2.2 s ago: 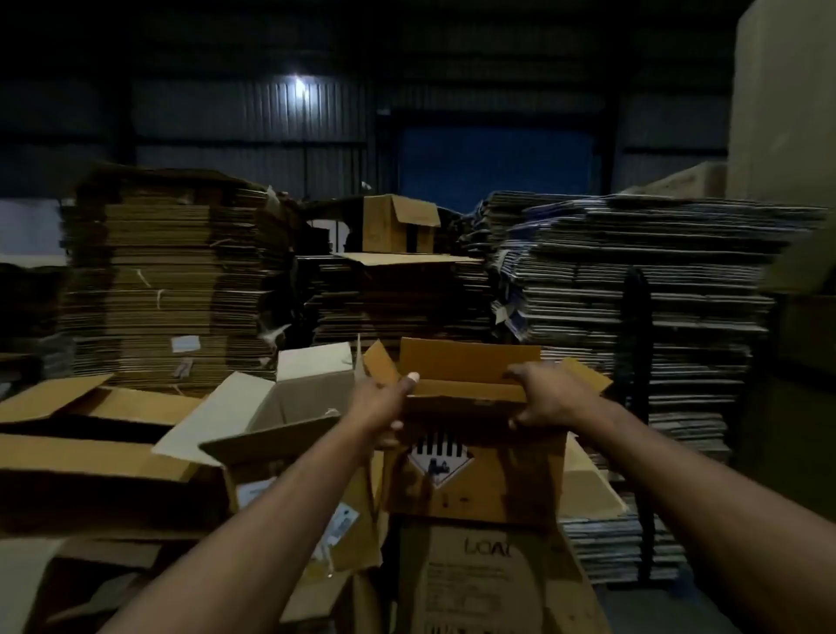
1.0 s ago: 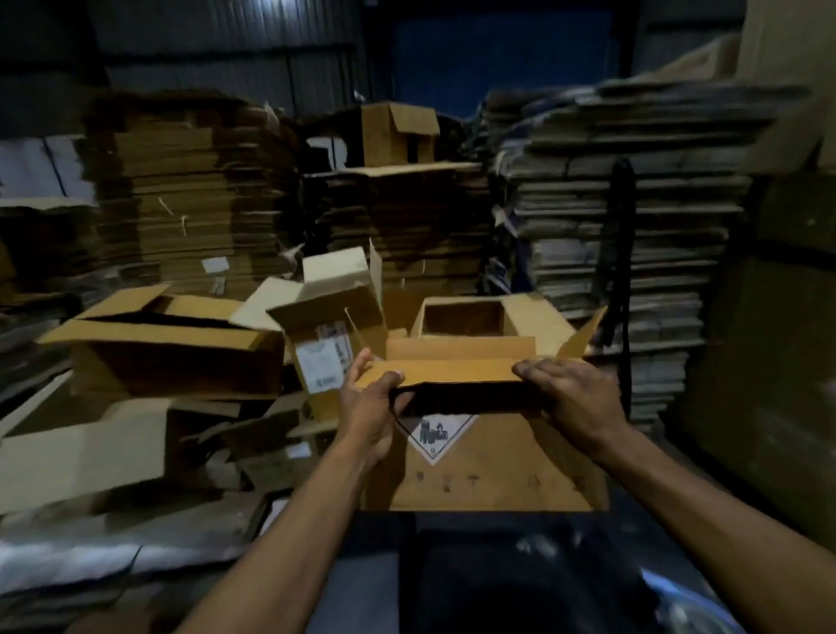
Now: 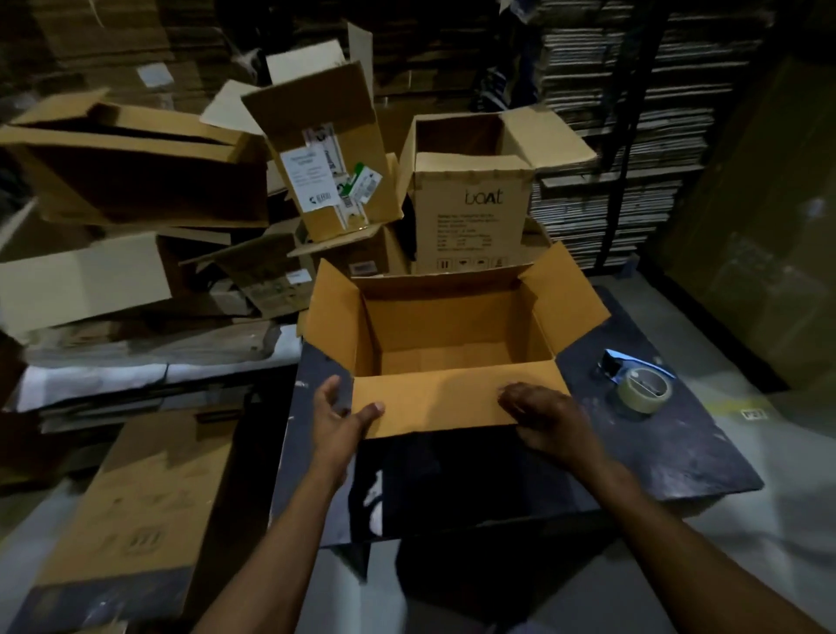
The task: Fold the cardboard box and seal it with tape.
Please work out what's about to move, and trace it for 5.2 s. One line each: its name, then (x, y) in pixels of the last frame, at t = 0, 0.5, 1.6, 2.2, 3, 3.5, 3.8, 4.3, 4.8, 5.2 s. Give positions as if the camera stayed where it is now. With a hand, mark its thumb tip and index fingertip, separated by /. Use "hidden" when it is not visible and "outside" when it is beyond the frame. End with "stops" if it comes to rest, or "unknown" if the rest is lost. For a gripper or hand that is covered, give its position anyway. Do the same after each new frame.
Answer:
brown cardboard box with hazard label: (455, 353) (451, 319) (452, 302) (434, 315) (443, 305) (443, 307) (441, 316) (442, 313) (479, 312) (487, 307)
blue tape dispenser with clear tape roll: (639, 382) (639, 382) (639, 382) (639, 382) (639, 382) (639, 382) (639, 382) (639, 382) (629, 375) (613, 359)
left hand: (380, 402)/(338, 377) (344, 308)/(299, 292) (408, 287)/(391, 232) (424, 252)/(407, 229) (448, 332)/(426, 313) (454, 340)/(421, 300) (448, 372)/(425, 322) (486, 342)/(453, 301) (537, 327)/(494, 296) (537, 322)/(497, 293)
right hand: (507, 436)/(498, 399) (478, 294)/(472, 287) (538, 299)/(556, 269) (460, 410)/(467, 341) (465, 311)/(467, 256) (478, 309)/(479, 298) (473, 316)/(484, 292) (493, 298)/(489, 289) (640, 375)/(647, 354) (626, 361)/(635, 355)

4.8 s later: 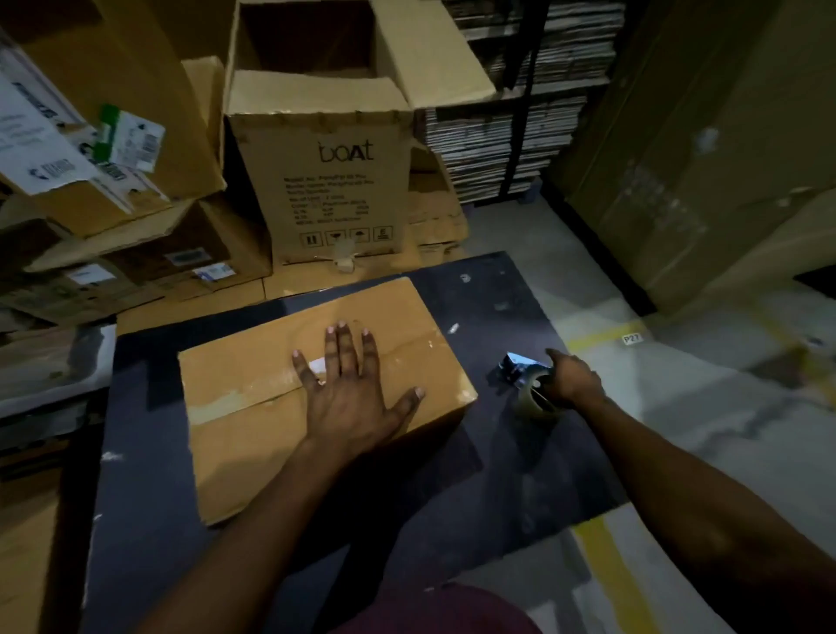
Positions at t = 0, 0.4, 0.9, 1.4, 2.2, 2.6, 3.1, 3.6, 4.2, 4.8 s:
brown cardboard box with hazard label: (327, 399) (329, 399) (325, 405) (310, 414) (301, 417) stops
blue tape dispenser with clear tape roll: (530, 384) (514, 372) (363, 282) (286, 345) (248, 375) (288, 342) (219, 328) (223, 371) (263, 382) (254, 394)
left hand: (418, 385)/(361, 331) (417, 382)/(365, 326) (281, 417)/(229, 368) (257, 403)/(221, 362) (185, 370)/(204, 382) (6, 421)/(35, 420) (106, 330)/(198, 346) (145, 392)/(161, 396) (146, 424)/(151, 444) (192, 426)/(207, 443)
right hand: (542, 385)/(549, 354) (528, 372)/(537, 364) (379, 281)/(387, 262) (322, 351)/(302, 323) (281, 393)/(245, 345) (313, 341)/(266, 321) (253, 342)/(209, 294) (252, 368)/(215, 351) (280, 379)/(250, 371) (265, 400)/(241, 387)

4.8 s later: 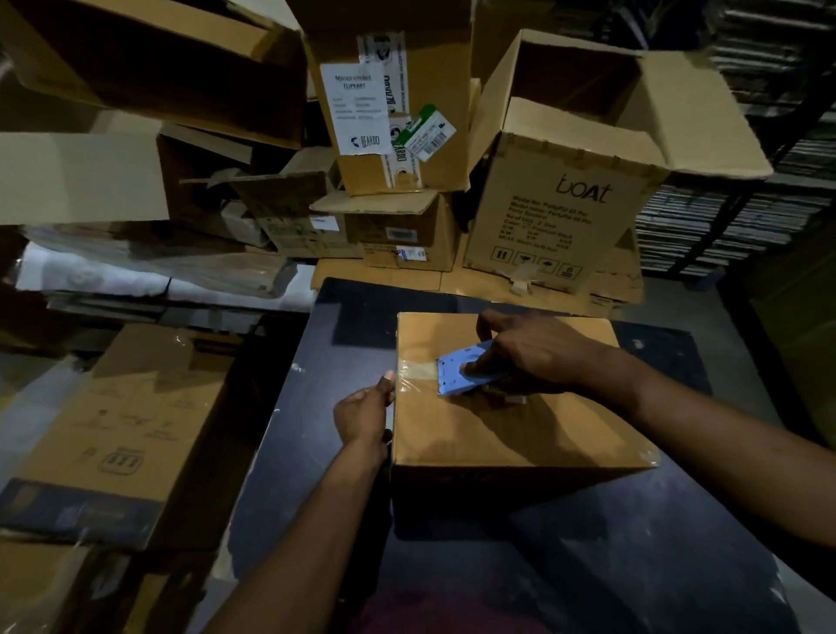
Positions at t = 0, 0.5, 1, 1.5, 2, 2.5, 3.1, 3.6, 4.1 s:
brown cardboard box with hazard label: (516, 412) (516, 412) (509, 407) (505, 408) (478, 420) (484, 422) (481, 410) (451, 388) (456, 383)
blue tape dispenser with clear tape roll: (475, 371) (455, 374) (447, 373) (540, 395) (526, 411) (542, 417) (618, 459) (613, 460) (645, 477)
left hand: (392, 374)/(396, 392) (372, 381)/(377, 379) (462, 441)/(426, 354) (447, 449)/(423, 355) (459, 447)/(468, 363) (451, 450)/(467, 366) (540, 526)/(541, 414) (478, 481)/(496, 387) (539, 474)/(548, 402)
right hand: (481, 381)/(458, 360) (477, 380)/(458, 366) (470, 386)/(445, 356) (541, 400)/(519, 371) (514, 413)/(492, 390) (520, 422)/(515, 402) (565, 461)/(558, 440) (582, 466)/(566, 444) (603, 471)/(577, 446)

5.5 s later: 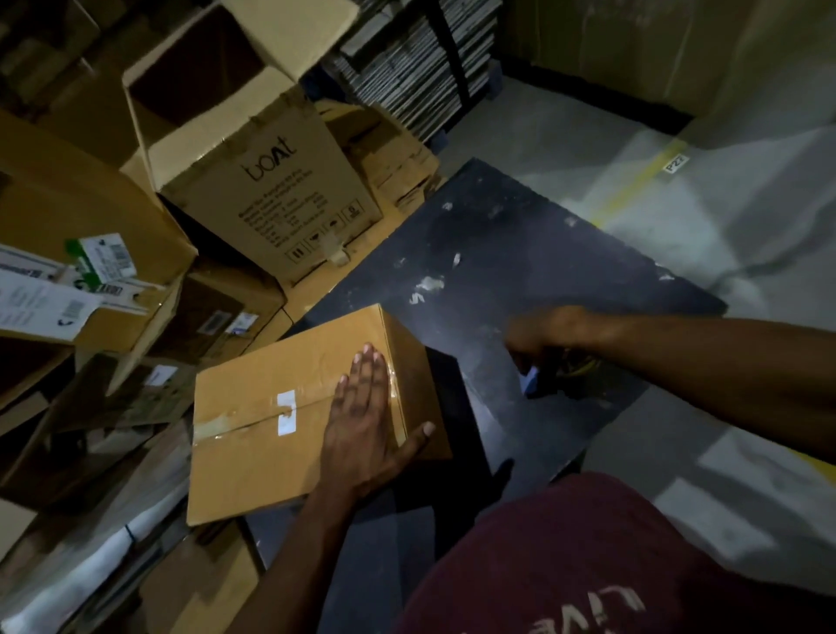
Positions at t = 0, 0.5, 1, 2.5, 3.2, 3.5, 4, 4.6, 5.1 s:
brown cardboard box with hazard label: (307, 416) (309, 415) (300, 422) (298, 408) (281, 420) (295, 409) (297, 402) (314, 407) (300, 427)
blue tape dispenser with clear tape roll: (551, 369) (526, 351) (533, 344) stops
left hand: (426, 419)/(377, 357) (375, 380)/(376, 350) (370, 388)/(366, 357) (234, 428)/(215, 410) (169, 498)/(189, 470) (223, 502)/(251, 479) (195, 453)/(207, 439) (195, 430)/(204, 422) (300, 427)/(277, 415)
right hand: (545, 376)/(537, 371) (521, 346)/(499, 337) (400, 358)/(404, 353) (300, 337)/(288, 306) (210, 464)/(200, 441) (212, 460)/(202, 438) (282, 484)/(253, 434) (275, 508)/(272, 442) (311, 361)/(355, 326)

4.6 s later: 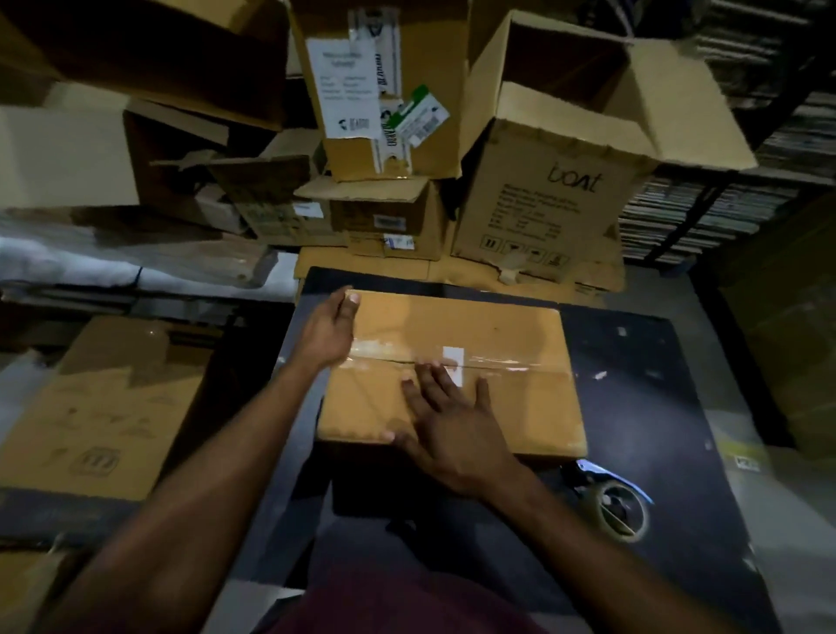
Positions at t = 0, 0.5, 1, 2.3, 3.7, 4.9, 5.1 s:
brown cardboard box with hazard label: (453, 376) (432, 380) (481, 331) (492, 339) stops
blue tape dispenser with clear tape roll: (611, 501) (611, 501) (611, 501) (593, 440) (539, 422) (503, 417) (510, 415)
left hand: (355, 295)/(351, 291) (459, 390)/(436, 356) (444, 362)/(435, 341) (525, 449)/(553, 464) (423, 411)/(429, 417) (415, 409)/(418, 419) (403, 406)/(406, 419)
right hand: (393, 427)/(414, 370) (507, 351)/(542, 358) (551, 355)/(552, 383) (630, 451)/(614, 414) (565, 445)/(524, 389) (509, 412)/(485, 382) (520, 414)/(486, 386)

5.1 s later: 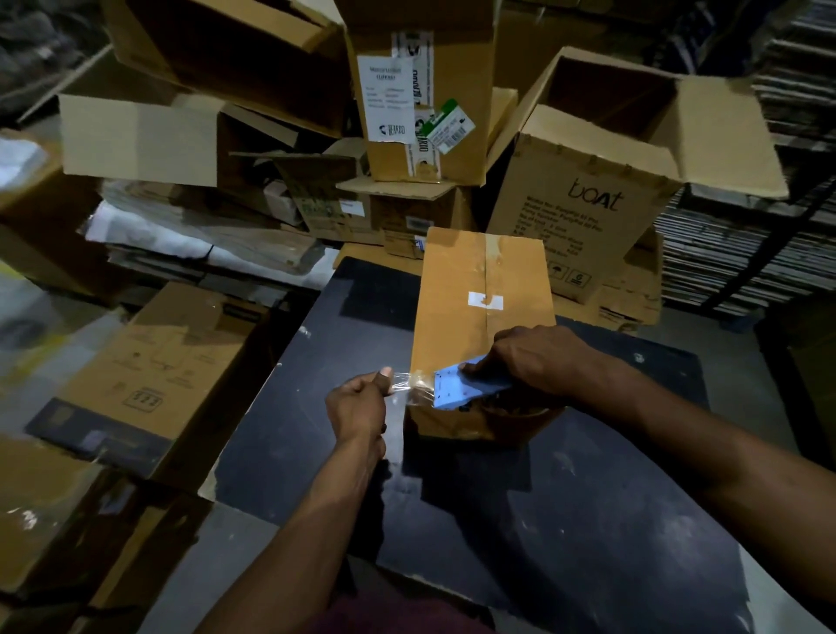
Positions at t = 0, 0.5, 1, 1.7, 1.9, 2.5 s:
brown cardboard box with hazard label: (483, 327) (483, 327) (485, 323) (490, 331) (486, 330) (498, 337)
blue tape dispenser with clear tape roll: (473, 384) (471, 384) (463, 382) (577, 402) (567, 401) (669, 418)
left hand: (387, 371)/(387, 383) (401, 373)/(404, 389) (408, 381)/(426, 357) (471, 422)/(480, 382) (513, 444)/(517, 390) (517, 437)/(520, 388)
right hand: (479, 382)/(456, 355) (477, 376)/(459, 351) (466, 375)/(455, 359) (584, 399)/(600, 389) (602, 416)/(558, 389) (660, 418)/(647, 406)

